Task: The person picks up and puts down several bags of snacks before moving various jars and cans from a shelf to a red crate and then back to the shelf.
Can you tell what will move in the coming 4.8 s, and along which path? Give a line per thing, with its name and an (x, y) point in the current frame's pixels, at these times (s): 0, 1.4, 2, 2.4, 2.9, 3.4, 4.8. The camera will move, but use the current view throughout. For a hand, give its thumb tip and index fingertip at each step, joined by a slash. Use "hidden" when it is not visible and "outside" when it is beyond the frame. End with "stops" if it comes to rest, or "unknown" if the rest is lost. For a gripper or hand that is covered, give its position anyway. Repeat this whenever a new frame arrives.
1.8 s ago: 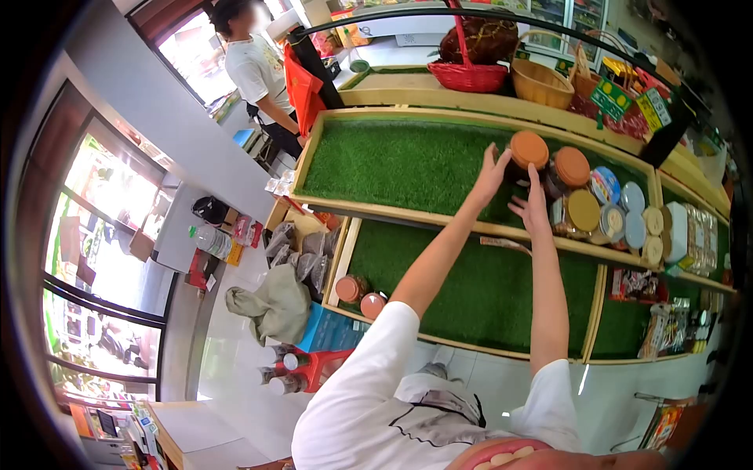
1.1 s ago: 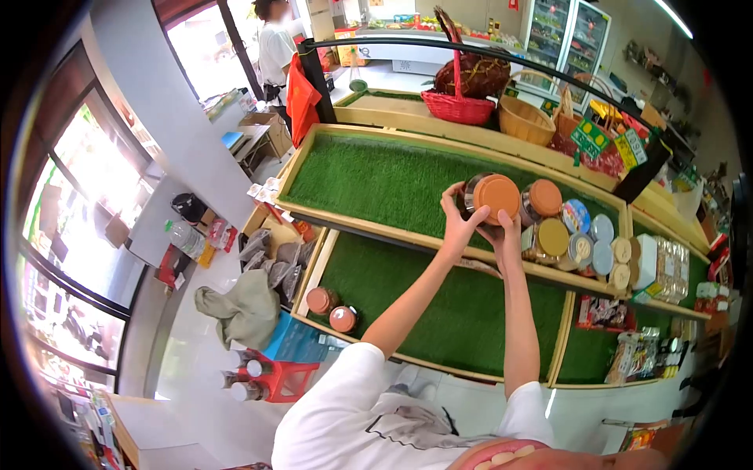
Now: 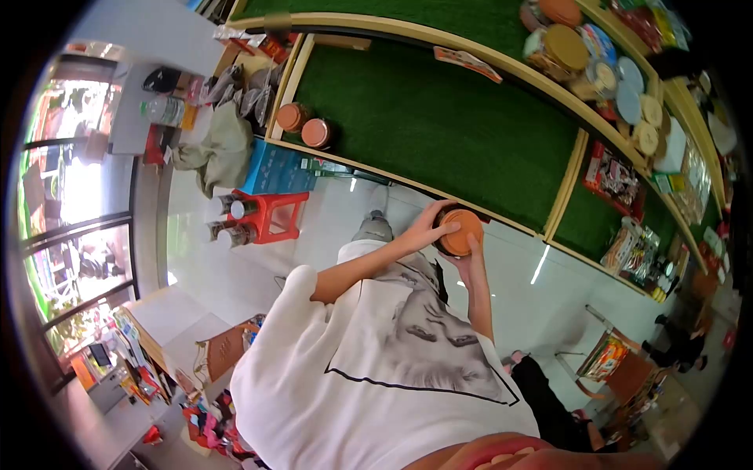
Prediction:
dark jar with orange lid: (458, 229) (348, 139) stops
jar with gold lid: (557, 52) (557, 52) (557, 52) (557, 52) (557, 52) (557, 52) (538, 46)
left hand: (456, 223)/(452, 203) (352, 152)/(330, 140) (360, 172)/(345, 144) (381, 188)/(369, 161) (462, 231)/(469, 211) (550, 100)/(557, 86) (530, 31)/(530, 17)
right hand: (468, 236)/(467, 222) (346, 137)/(360, 124) (404, 215)/(410, 209) (434, 275)/(439, 273) (477, 261)/(472, 254) (559, 160)/(558, 147) (530, 51)/(571, 63)

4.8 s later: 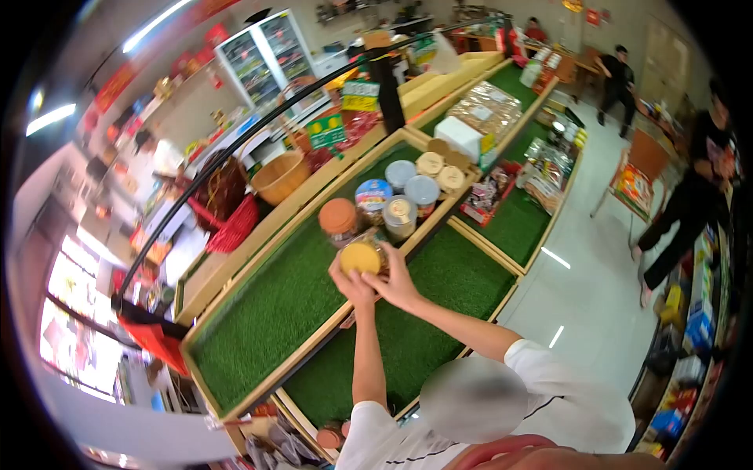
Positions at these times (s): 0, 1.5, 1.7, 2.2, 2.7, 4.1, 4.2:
jar with gold lid: (364, 258) (494, 346) (471, 367) (440, 392) (406, 394) (400, 389) (401, 388)
left hand: (352, 267)/(340, 256) (514, 361)/(511, 335) (486, 383)/(482, 358) (449, 408)/(418, 395) (417, 403)/(387, 393) (406, 394)/(388, 381) (406, 395)/(388, 381)
right hand: (366, 274)/(382, 243) (514, 332)/(495, 339) (487, 348)/(470, 358) (439, 390)/(436, 382) (403, 395)/(403, 380) stops

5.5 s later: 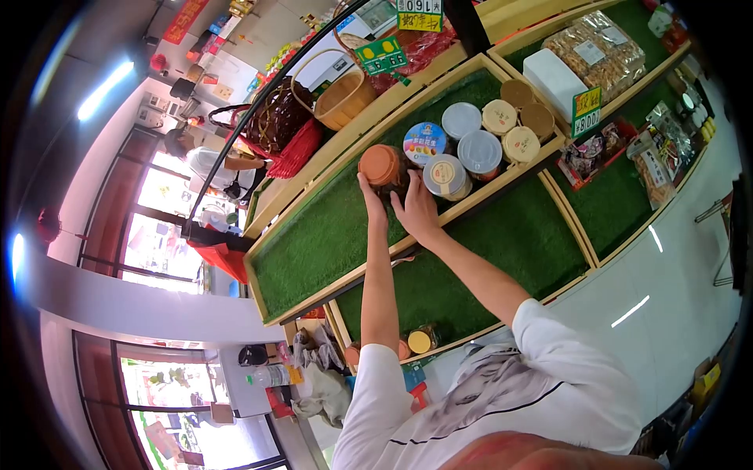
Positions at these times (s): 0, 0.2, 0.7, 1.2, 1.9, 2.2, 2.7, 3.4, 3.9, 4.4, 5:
labeled jar with orange lid: (384, 170) (383, 170) (377, 187) (415, 308) (444, 328) stops
pale jar with clear lid and round sticker: (446, 177) (446, 177) (446, 177) (446, 177) (446, 177) (446, 177) (446, 177) (446, 177) (441, 209) (467, 316) (468, 315)
left hand: (358, 176)/(369, 165) (356, 177)/(375, 165) (348, 203)/(360, 187) (408, 325)/(385, 307) (444, 333)/(447, 335) (451, 339)/(439, 337) (453, 348)/(435, 336) (436, 249)/(426, 238) (441, 228)/(426, 223) (469, 326)/(453, 323) (470, 325)/(458, 321)
right hand: (393, 197)/(408, 172) (391, 197)/(412, 164) (391, 206)/(405, 175) (418, 306)/(420, 281) (439, 325)/(446, 311) (439, 328)/(448, 315) (442, 328)/(451, 312) (475, 231)/(475, 220) (467, 234)/(470, 199) (473, 323)/(473, 303) (467, 317)/(467, 303)

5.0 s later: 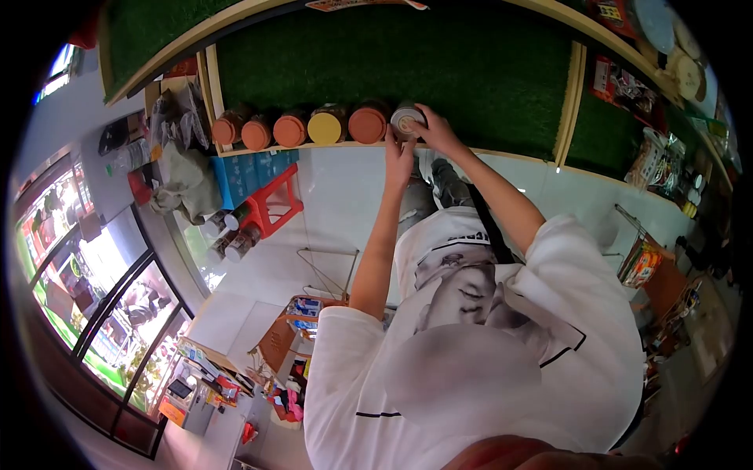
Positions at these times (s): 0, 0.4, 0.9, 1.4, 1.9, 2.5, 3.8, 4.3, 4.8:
red can with silver lid: (651, 23) (651, 23) (651, 23) (668, 37) (523, 141) (446, 138) (444, 133) (453, 137) (453, 137)
left hand: (414, 138)/(394, 124) (425, 149)/(409, 125) (657, 47)/(641, 14) (671, 38)/(645, 1) (517, 153)/(498, 124) (444, 151)/(433, 128) (447, 168)/(447, 137) (578, 14)/(577, 2) unknown
right hand: (409, 124)/(416, 104) (421, 128)/(425, 120) (654, 88)/(647, 70) (670, 85)/(670, 58) (522, 152)/(536, 122) (451, 139)/(457, 122) (457, 135)/(460, 135) (613, 20)/(621, 13) outside

